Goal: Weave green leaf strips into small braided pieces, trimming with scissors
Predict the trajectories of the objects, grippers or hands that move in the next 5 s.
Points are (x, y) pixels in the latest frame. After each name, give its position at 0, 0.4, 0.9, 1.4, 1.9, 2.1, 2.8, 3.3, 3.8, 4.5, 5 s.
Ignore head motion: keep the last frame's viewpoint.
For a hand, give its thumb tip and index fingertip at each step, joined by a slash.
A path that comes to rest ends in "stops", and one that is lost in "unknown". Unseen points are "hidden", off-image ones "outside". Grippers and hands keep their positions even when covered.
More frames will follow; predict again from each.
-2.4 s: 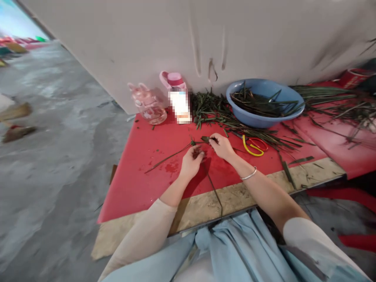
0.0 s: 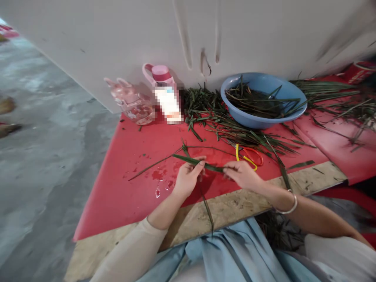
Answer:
braided leaf piece with long strands: (186, 150) (186, 150) (186, 150) (186, 150) (186, 150) (186, 150) (186, 150) (189, 151) (177, 174) (175, 182) (173, 159)
wide green leaf strip: (199, 163) (201, 165) (201, 165) (202, 166) (204, 167) (208, 169) (216, 165) stops
short dark leaf piece: (197, 135) (197, 135) (197, 135) (197, 135) (197, 135) (197, 135) (197, 135) (197, 135) (199, 151) (193, 153) (183, 150)
left hand: (203, 161)/(205, 159) (208, 166)/(208, 165) (208, 166)/(209, 165) (208, 166)/(209, 166) (209, 165)/(207, 160) (209, 162)/(199, 153) (213, 168)/(214, 166) (194, 134)/(199, 130) (190, 152)/(195, 150) (187, 154)/(191, 150) (192, 152)/(197, 148)
right hand: (224, 171)/(223, 176) (254, 142)/(253, 132) (254, 137)/(253, 134) (245, 141)/(246, 138) (243, 132)/(241, 132) (242, 133)/(240, 133) (250, 130)/(250, 122) (268, 155)/(263, 149) (261, 134)/(262, 132) (194, 127)/(192, 119) (249, 158)/(246, 150)

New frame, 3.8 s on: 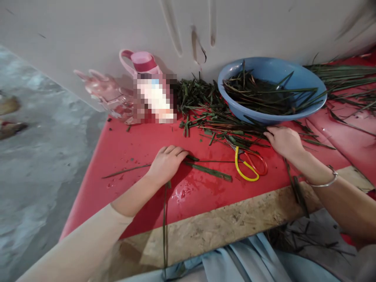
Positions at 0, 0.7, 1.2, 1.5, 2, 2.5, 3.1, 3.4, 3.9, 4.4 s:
braided leaf piece with long strands: (169, 182) (166, 191) (163, 165) stops
scissors with yellow and red handles: (247, 162) (247, 162) (244, 164) (247, 175) (251, 184) stops
long olive-green leaf strip: hidden hidden hidden hidden hidden hidden hidden (249, 133) (181, 176) (188, 176)
short dark leaf piece: (191, 158) (186, 159) (175, 155) stops
left hand: (182, 158)/(189, 154) (178, 159)/(184, 154) (183, 160)/(188, 154) (205, 164)/(210, 155) (187, 176)/(189, 164) (186, 168)/(189, 158) (191, 174)/(193, 163) (190, 175)/(192, 165) (186, 177)/(191, 172) (191, 176)/(192, 169)
right hand: (267, 135)/(268, 132) (188, 126)/(185, 117) (251, 164)/(248, 154) (259, 179)/(251, 169) (260, 141)/(259, 140) (232, 143)/(234, 143) (270, 138)/(270, 135) (266, 138)/(262, 136) (195, 187)/(197, 174) (257, 141)/(257, 135)

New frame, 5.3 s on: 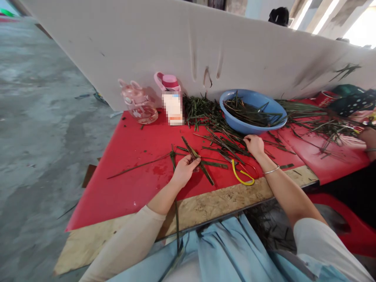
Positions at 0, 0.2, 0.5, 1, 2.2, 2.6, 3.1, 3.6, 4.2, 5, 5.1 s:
scissors with yellow and red handles: (240, 171) (240, 171) (240, 171) (240, 171) (240, 171) (240, 171) (240, 171) (239, 171) (224, 174) (220, 174) (219, 174)
long olive-green leaf strip: (198, 161) (198, 161) (199, 161) (221, 149) hidden hidden hidden hidden hidden hidden hidden
dark green leaf strip: hidden (243, 136) (241, 140) (230, 151) (198, 152) (196, 151) (197, 151) (199, 151) (199, 152) (204, 157) (203, 157)
left hand: (201, 159)/(199, 158) (201, 159)/(200, 158) (202, 160)/(200, 159) (226, 148)/(223, 146) (199, 157)/(203, 158) (196, 154)/(198, 159) (194, 154)/(197, 161) (195, 156)/(198, 162) (195, 156)/(198, 164) (200, 160)/(203, 166) (200, 160)/(202, 167)
right hand: (246, 139)/(245, 139) (245, 140)/(243, 139) (243, 143)/(244, 144) (233, 155)/(233, 154) (199, 156)/(202, 157) (210, 153)/(211, 150) (235, 153)/(235, 151) (241, 175)/(237, 165) (217, 181)/(217, 167) (213, 176)/(210, 166) (212, 176)/(211, 165)

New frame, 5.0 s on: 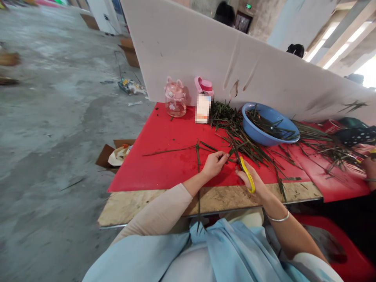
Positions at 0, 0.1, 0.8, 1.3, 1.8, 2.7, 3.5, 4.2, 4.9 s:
braided leaf piece with long strands: (197, 149) (197, 149) (197, 149) (197, 149) (197, 149) (197, 149) (207, 145) (219, 151) (221, 151)
scissors with yellow and red handles: (244, 169) (243, 169) (253, 172) (252, 173) (260, 168) (265, 167) stops
dark green leaf strip: (231, 153) (231, 153) (232, 154) (232, 158) (235, 160) (232, 143) (232, 143) (228, 149) (230, 145)
left hand: (229, 155)/(227, 161) (229, 154)/(227, 161) (228, 154)/(226, 163) (230, 157)/(227, 164) (232, 160)/(229, 167) (227, 152)/(225, 151) (212, 147)/(208, 149) (223, 147)/(222, 146) (225, 153)/(223, 146)
right hand: (236, 171)/(234, 162) (236, 170)/(234, 161) (246, 176)/(243, 166) (244, 176)/(241, 170) (259, 167)/(262, 162) (237, 146)/(233, 144) (236, 146)/(233, 144) (231, 151)/(229, 151) (231, 148)/(228, 148)

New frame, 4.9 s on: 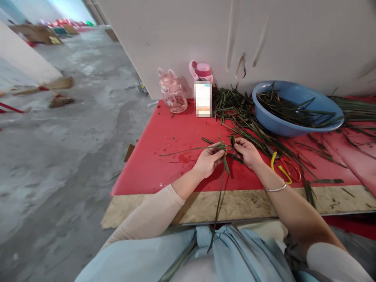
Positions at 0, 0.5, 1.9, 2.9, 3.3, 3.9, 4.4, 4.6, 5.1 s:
dark green leaf strip: (233, 141) (230, 142) (233, 144) (231, 143) (224, 143) (221, 146) (221, 145) (220, 145) (219, 148)
left hand: (225, 153)/(223, 144) (223, 153)/(222, 144) (226, 154)/(223, 146) (227, 155)/(225, 147) (228, 157)/(227, 148) stops
right hand: (233, 145)/(232, 144) (231, 146)/(231, 145) (236, 148)/(236, 147) (234, 148)/(233, 149) (230, 146)/(229, 146) (227, 148)/(226, 149) stops

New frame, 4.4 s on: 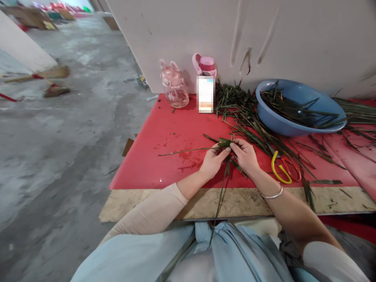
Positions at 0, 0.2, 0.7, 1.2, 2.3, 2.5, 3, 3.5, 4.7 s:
braided leaf piece with long strands: (227, 146) (226, 146) (225, 148) (221, 142) (214, 140) (224, 147) (210, 137) (217, 143) (220, 145)
dark green leaf strip: (224, 143) (222, 143) (222, 145) (217, 139) (210, 136) (221, 144) (205, 135) (213, 140) (218, 142)
left hand: (231, 150)/(232, 146) (231, 149)/(231, 148) (230, 149)/(230, 147) (226, 141)/(225, 142) (220, 140)/(218, 142) (229, 145)/(225, 147) (217, 138)/(214, 140) (223, 142)/(220, 144) (226, 146)/(225, 145)
right hand: (230, 144)/(230, 145) (228, 145)/(230, 146) (229, 145)/(231, 146) (226, 140)/(226, 138) (230, 150)/(231, 153) (237, 138)/(236, 141) (236, 139)/(234, 144) (232, 140)/(227, 137) (228, 140)/(231, 144)

